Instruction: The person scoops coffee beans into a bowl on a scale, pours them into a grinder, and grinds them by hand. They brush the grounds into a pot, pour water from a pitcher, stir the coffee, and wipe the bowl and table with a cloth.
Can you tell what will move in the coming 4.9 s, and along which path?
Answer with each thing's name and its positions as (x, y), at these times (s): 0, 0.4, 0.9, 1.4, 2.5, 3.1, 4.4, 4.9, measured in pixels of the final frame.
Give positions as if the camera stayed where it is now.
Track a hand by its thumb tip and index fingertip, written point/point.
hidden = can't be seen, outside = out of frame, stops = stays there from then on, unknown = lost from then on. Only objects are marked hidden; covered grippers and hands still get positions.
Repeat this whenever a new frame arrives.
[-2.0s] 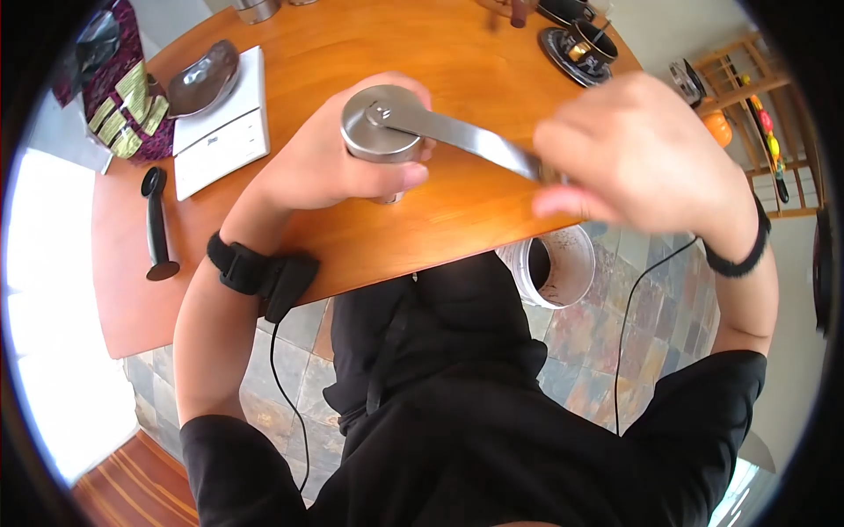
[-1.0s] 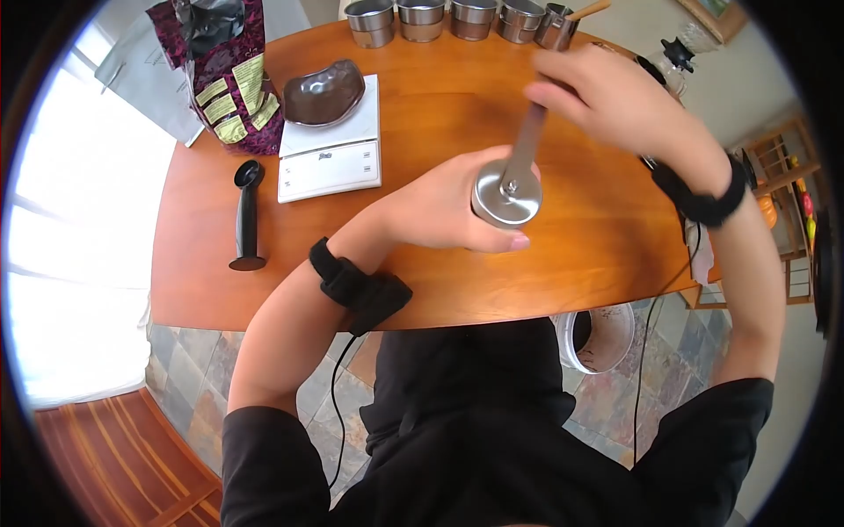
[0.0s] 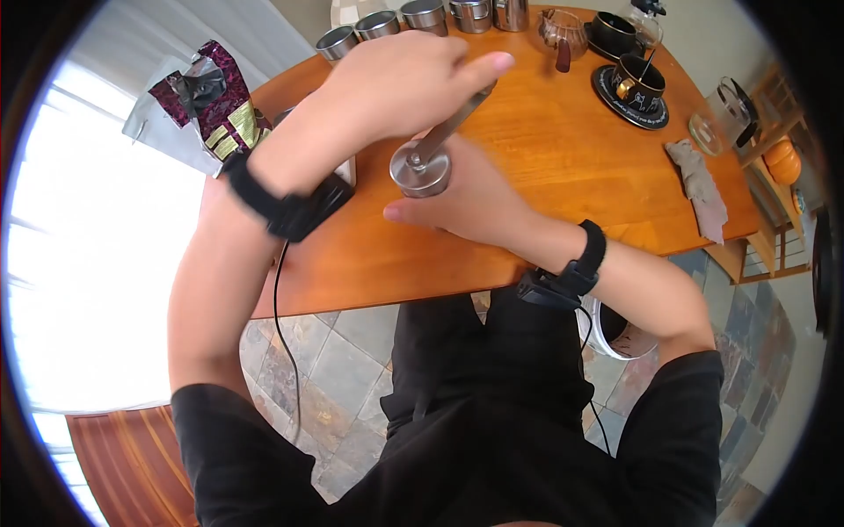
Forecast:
steel grinder body with brown grip: (423, 182) (414, 178) (403, 174) (394, 170) (475, 168) (475, 95) (517, 141) (501, 141)
metal crank handle: (451, 124) hidden hidden hidden (212, 214) (240, 229) (245, 223) (245, 223)
round steel grinder lid: (419, 167) hidden hidden hidden (480, 146) (464, 68) (396, 111) (479, 112)
steel grinder catch cup: hidden hidden hidden (421, 207) (462, 200) (490, 147) hidden (528, 144)
left hand: (487, 55)/(453, 64) (556, 198)/(506, 172) (525, 179)/(475, 153) (531, 126)/(485, 107) (216, 226)/(218, 245) (235, 227)/(232, 240) (415, 114)/(409, 109) (489, 163)/(487, 83)
right hand: (395, 213)/(404, 158) (404, 205)/(402, 185) (419, 151)/(418, 149) (383, 204)/(391, 188) (469, 216)/(456, 164) (484, 125)/(462, 112) (527, 189)/(477, 133) (516, 183)/(482, 152)

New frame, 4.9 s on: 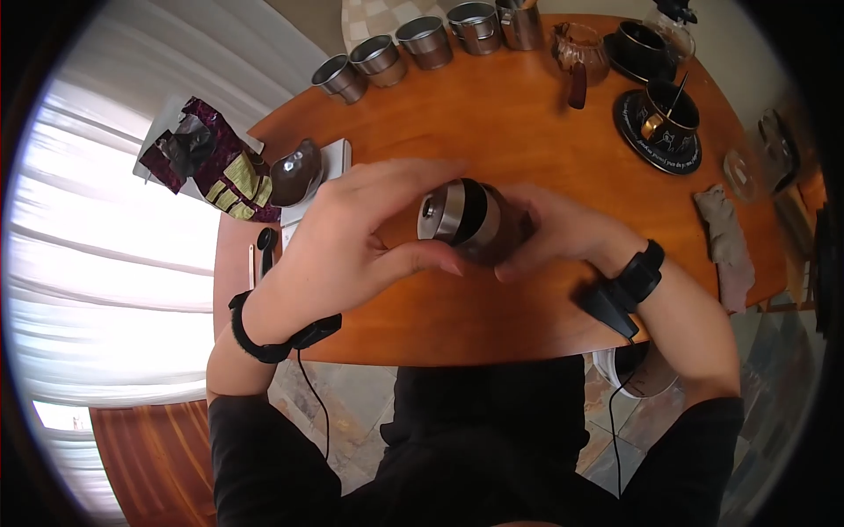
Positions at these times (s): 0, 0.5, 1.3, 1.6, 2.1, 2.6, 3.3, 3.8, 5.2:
steel grinder body with brown grip: (485, 221) (479, 210) (498, 178) (490, 154) (480, 168) (472, 141) (497, 179) (448, 149) (388, 167)
round steel grinder lid: (442, 213) (440, 190) (468, 146) (467, 113) (451, 126) (433, 97) (471, 114) (398, 106) (372, 121)
steel grinder catch cup: (517, 224) (519, 216) (531, 242) (514, 221) (507, 212) (494, 180) (514, 227) (480, 181) (472, 214)
left hand: (451, 277)/(454, 171) (461, 251)/(455, 147) (493, 137)/(501, 87) (475, 180)/(506, 96) (476, 149)/(491, 103) (462, 90)/(481, 87) (410, 149)/(533, 107) (449, 100)/(467, 84) (345, 123)/(399, 127)
right hand: (496, 277)/(464, 233) (494, 258)/(469, 219) (510, 243)/(484, 218) (513, 258)/(476, 235) (500, 259)/(483, 243) (476, 235)/(468, 197) (515, 278)/(489, 260) (465, 244)/(468, 206) (474, 267)/(452, 206)

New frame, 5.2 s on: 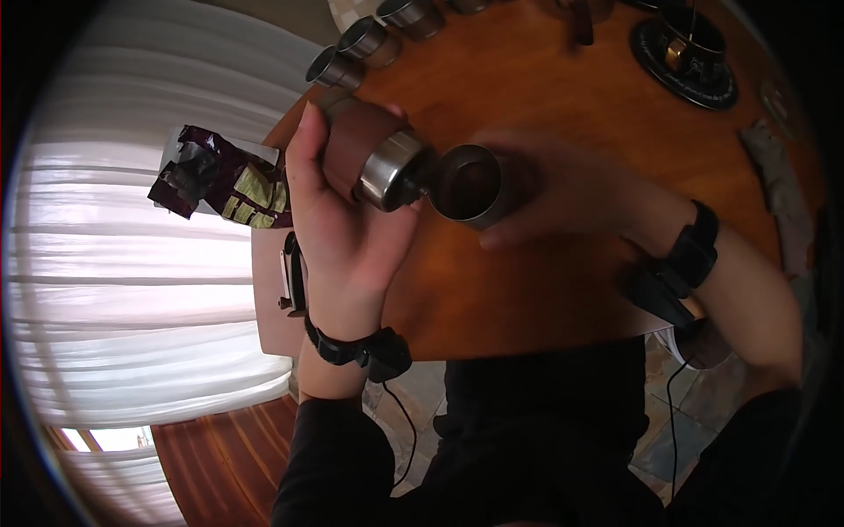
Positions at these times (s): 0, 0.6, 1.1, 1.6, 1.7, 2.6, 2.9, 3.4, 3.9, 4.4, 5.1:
steel grinder body with brown grip: (361, 150) (382, 166) (387, 164) (394, 168) (390, 167) (381, 169) (386, 169) (400, 170) (388, 157) stops
round steel grinder lid: (330, 104) (321, 143) (352, 127) (367, 130) (365, 130) (355, 134) (362, 135) hidden hidden hidden hidden
steel grinder catch cup: (476, 184) (476, 190) (469, 201) (466, 205) (464, 206) (464, 209) (464, 211) (483, 217) (445, 227) stops
left hand: (302, 115)/(362, 103) (297, 155)/(358, 108) (315, 142)/(378, 122) (329, 142)/(386, 125) (330, 141)/(386, 126) (315, 142)/(388, 128) (327, 141)/(398, 128) (343, 140)/(396, 141) (348, 141)/(393, 132) (353, 138)/(380, 142) (353, 139)/(395, 144)
right hand: (487, 248)/(452, 179) (482, 251)/(456, 184) (486, 258)/(456, 194) (489, 257)/(458, 189) (488, 258)/(458, 190) (489, 263)/(458, 195) (489, 264)/(458, 199) (489, 263)/(470, 211) (481, 243)/(446, 198) outside unknown

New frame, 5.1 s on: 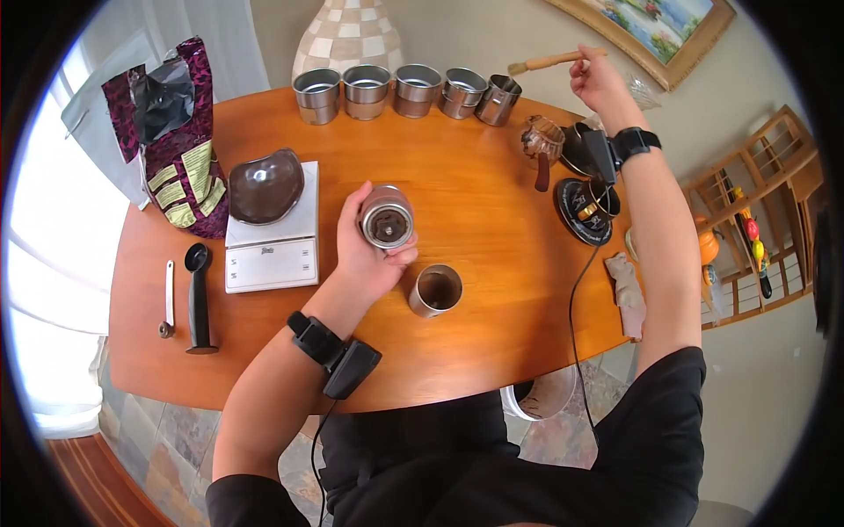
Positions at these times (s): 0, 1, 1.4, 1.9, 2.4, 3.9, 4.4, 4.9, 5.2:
steel grinder body with brown grip: (386, 217) (408, 238) (383, 254) (390, 259) (393, 261) (396, 261) (393, 258) (394, 255) (392, 249)
wooden-handled brush: (554, 59) (510, 244) (508, 238) (503, 255) (508, 245) (512, 265) (514, 270) (510, 269) (511, 262)
left hand: (363, 183)/(405, 210) (372, 196)/(428, 215) (342, 210)/(399, 227) (346, 216)/(404, 230) (348, 216)/(406, 228) (354, 226)/(404, 226) (345, 220)/(402, 223) (353, 217)/(407, 226) (356, 214)/(407, 223)
right hand: (577, 45)/(579, 56) (561, 207)/(549, 220) (550, 209)/(537, 219) (533, 217)/(526, 231) (553, 209)/(545, 223) (547, 225)/(540, 233) (544, 229)/(538, 239) (545, 229)/(537, 237) (553, 231)/(548, 235)

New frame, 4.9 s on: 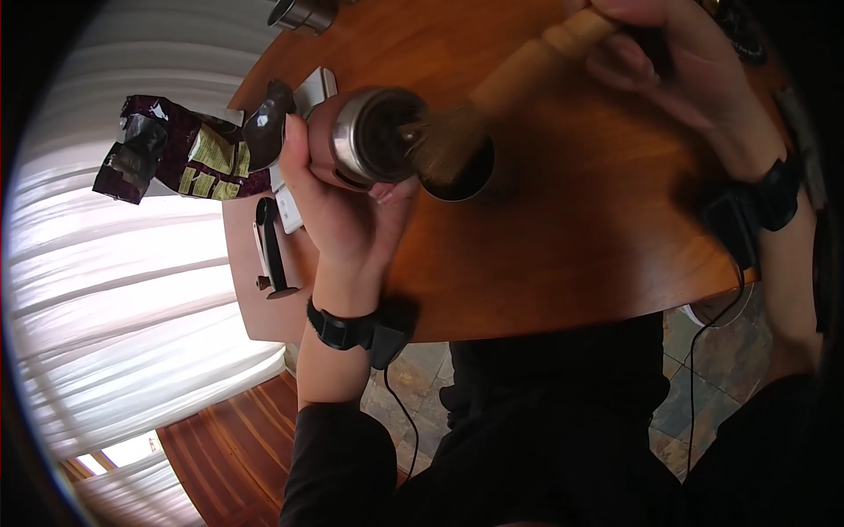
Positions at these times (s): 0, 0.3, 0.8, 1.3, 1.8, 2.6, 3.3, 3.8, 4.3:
wooden-handled brush: (514, 79) (511, 60) (503, 64) (490, 50) (494, 64) (511, 58) (505, 51) (520, 69) (556, 59)
left hand: (273, 127)/(361, 90) (287, 118)/(370, 83) (281, 119)/(390, 89) (285, 126)/(394, 90) (267, 124)/(380, 91) (286, 118)/(383, 99) (274, 116)/(389, 111) (277, 119)/(382, 109) (264, 132)/(358, 111)
right hand: outside/(598, 2) outside outside outside outside outside outside outside outside

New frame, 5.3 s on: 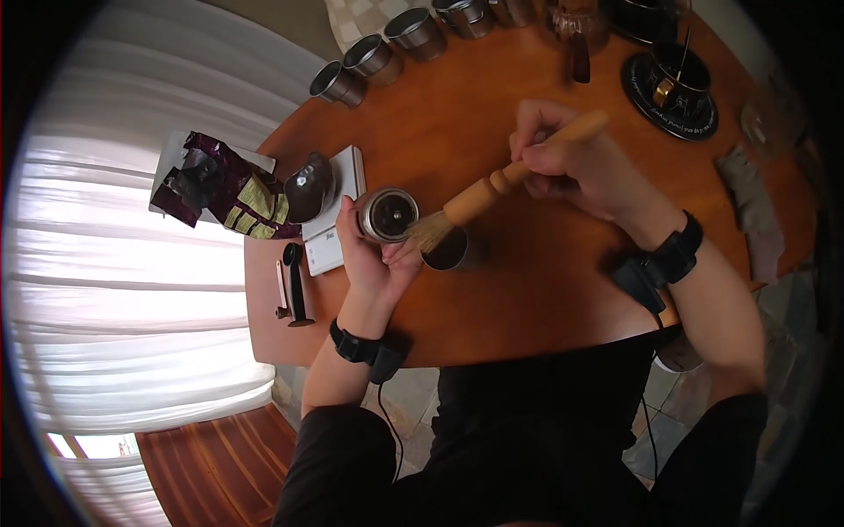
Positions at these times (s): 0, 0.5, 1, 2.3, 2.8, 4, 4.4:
steel grinder body with brown grip: (386, 216) (390, 230) (387, 220) (384, 217) (383, 195) (378, 153) (370, 154)
steel grinder catch cup: (447, 248) (447, 248) (447, 248) (447, 248) (447, 248) (482, 242) (487, 214)
wooden-handled brush: (494, 188) (517, 189) (525, 127) outside stops
left hand: (338, 199)/(385, 204) (351, 197)/(389, 204) (357, 187)/(366, 226) (361, 190)/(372, 217) (353, 191)/(386, 197) (398, 125)/(374, 133) (383, 121)/(370, 127)
right hand: (528, 154)/(528, 156) (534, 148)/(536, 160) (536, 51)/(528, 81) outside (482, 260)/(433, 191) (497, 275)/(457, 232) (502, 253)/(462, 200)

